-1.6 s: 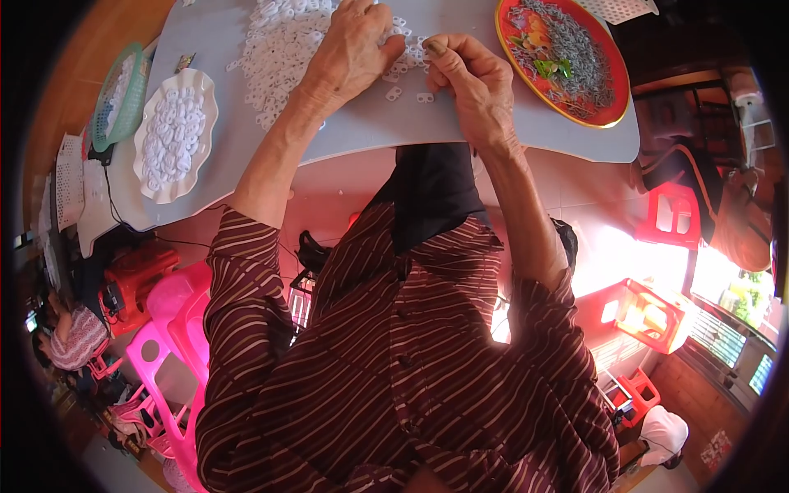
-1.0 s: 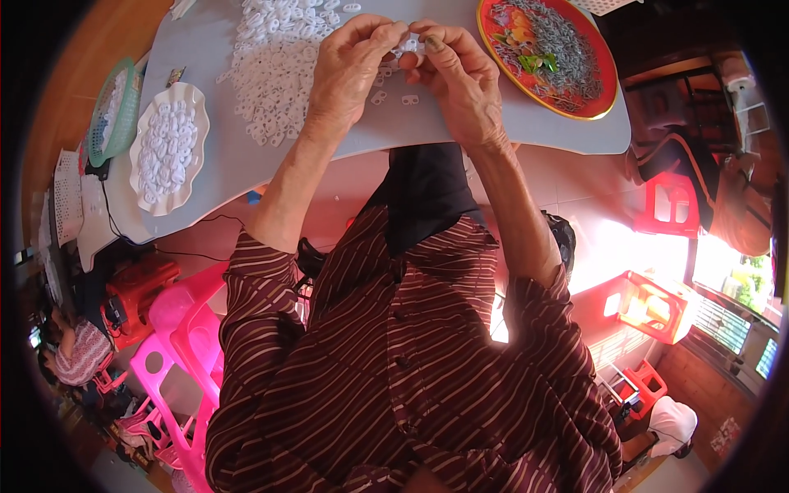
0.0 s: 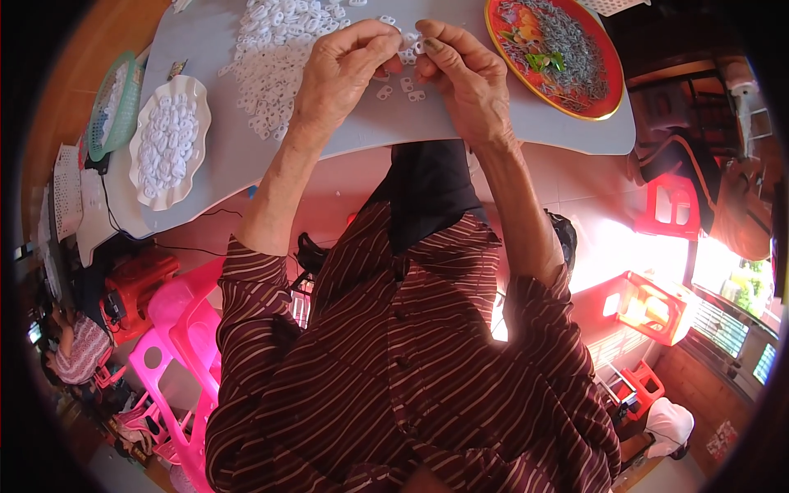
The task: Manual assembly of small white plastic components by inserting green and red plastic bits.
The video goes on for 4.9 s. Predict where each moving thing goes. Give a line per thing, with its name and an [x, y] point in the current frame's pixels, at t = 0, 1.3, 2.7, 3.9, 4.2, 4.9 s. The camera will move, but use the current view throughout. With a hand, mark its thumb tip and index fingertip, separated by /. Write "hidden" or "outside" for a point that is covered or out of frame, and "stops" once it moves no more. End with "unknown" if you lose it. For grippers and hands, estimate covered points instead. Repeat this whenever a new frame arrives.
white oval plastic shell: [404, 42] [400, 40] [415, 34] [402, 50] [400, 58] [401, 67]
flat white plastic piece with holes: [419, 48] [415, 50] [421, 46] [401, 63] [400, 68] [405, 70]
left hand: [395, 41]/[403, 44] [391, 41]/[399, 33] [408, 40]/[412, 40] [388, 47]/[388, 64] [385, 53]/[383, 71] [382, 61]/[379, 74]
right hand: [430, 45]/[417, 38] [429, 45]/[419, 38] [427, 47]/[424, 32] [394, 72]/[399, 43] [391, 77]/[395, 54] [398, 79]/[405, 67]

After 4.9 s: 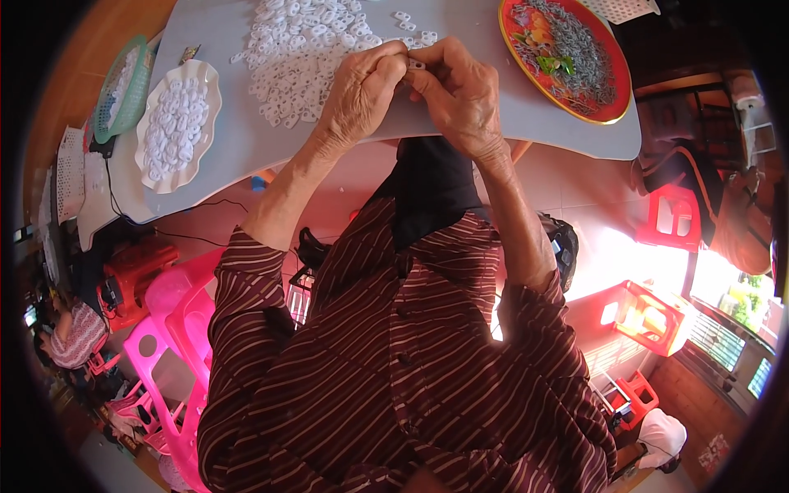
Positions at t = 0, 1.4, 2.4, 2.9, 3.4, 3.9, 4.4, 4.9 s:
flat white plastic piece with holes: hidden hidden [400, 57] [390, 55] [403, 68] stops
left hand: [395, 55]/[391, 68] [372, 64]/[383, 69] [388, 52]/[399, 61] [395, 59]/[402, 63] [393, 66]/[403, 69] stops
right hand: [410, 73]/[417, 62] outside [407, 47]/[402, 43] [410, 51]/[405, 47] [535, 26]/[534, 22] [541, 24]/[543, 21] [542, 16]/[549, 24] [538, 14]/[552, 21]

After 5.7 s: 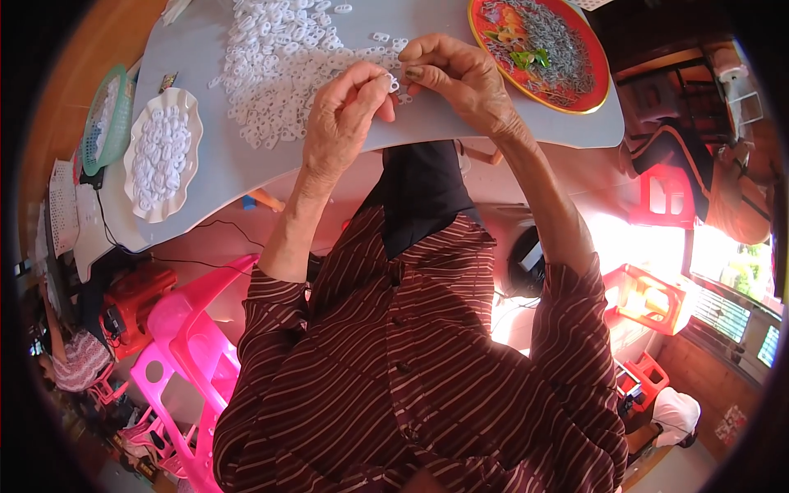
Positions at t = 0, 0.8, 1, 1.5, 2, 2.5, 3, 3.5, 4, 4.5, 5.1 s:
flat white plastic piece with holes: [392, 84] [399, 88] [399, 89] [403, 93] [401, 85] [400, 84] [400, 76] [409, 64] [408, 60] [413, 59] [406, 62]
white oval plastic shell: hidden hidden hidden hidden hidden hidden hidden hidden [341, 46] [392, 41] [405, 46]
left hand: [384, 79]/[388, 89] [392, 82]/[393, 95] [394, 85]/[394, 98] [398, 87]/[400, 95] [396, 89]/[400, 94] [398, 87]/[398, 91] [395, 81]/[399, 82] [329, 58]/[336, 39] [338, 57]/[336, 47] [384, 42]/[396, 48] [394, 42]/[400, 57]
right hand: [412, 71]/[403, 61] [409, 78]/[409, 58] [410, 79]/[408, 61] [411, 80]/[406, 65] [410, 76]/[410, 79] [411, 71]/[411, 76] [405, 71]/[404, 75] [411, 56]/[409, 65] [410, 57]/[407, 64] [423, 56]/[413, 50] [413, 66]/[417, 36]

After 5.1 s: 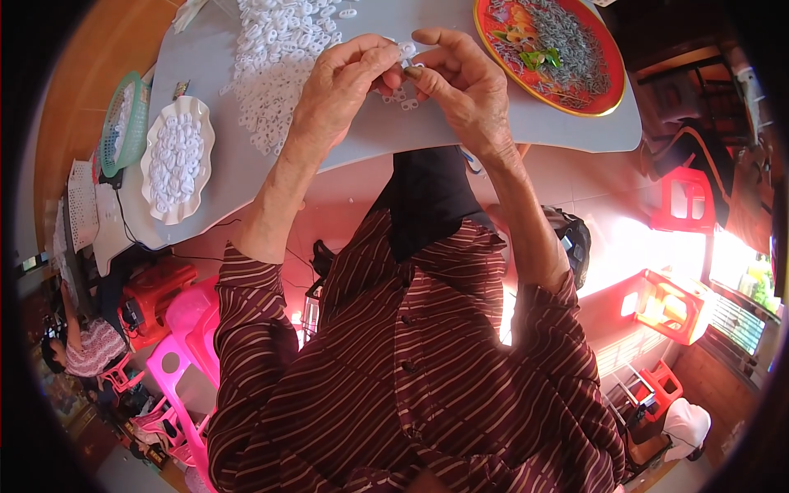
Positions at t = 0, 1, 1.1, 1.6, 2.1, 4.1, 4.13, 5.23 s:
flat white plastic piece with holes: [407, 67] [410, 68] [410, 67] [408, 69] [406, 72] [417, 43] [425, 21] hidden
white oval plastic shell: [406, 51] [412, 57] [412, 55] [412, 57] [409, 60] [417, 40] [425, 18] hidden
left hand: [393, 48]/[402, 62] [402, 55]/[398, 64] [401, 55]/[399, 61] [399, 52]/[400, 62] [397, 54]/[398, 64] [392, 59]/[394, 68] [389, 63]/[393, 72] [359, 79]/[377, 98]
right hand: [414, 70]/[418, 39] [415, 71]/[414, 43] [416, 71]/[412, 45] [412, 70]/[411, 45] [403, 82]/[404, 52] [431, 35]/[424, 30] [449, 15]/[442, 11] [362, 19]/[363, 12]

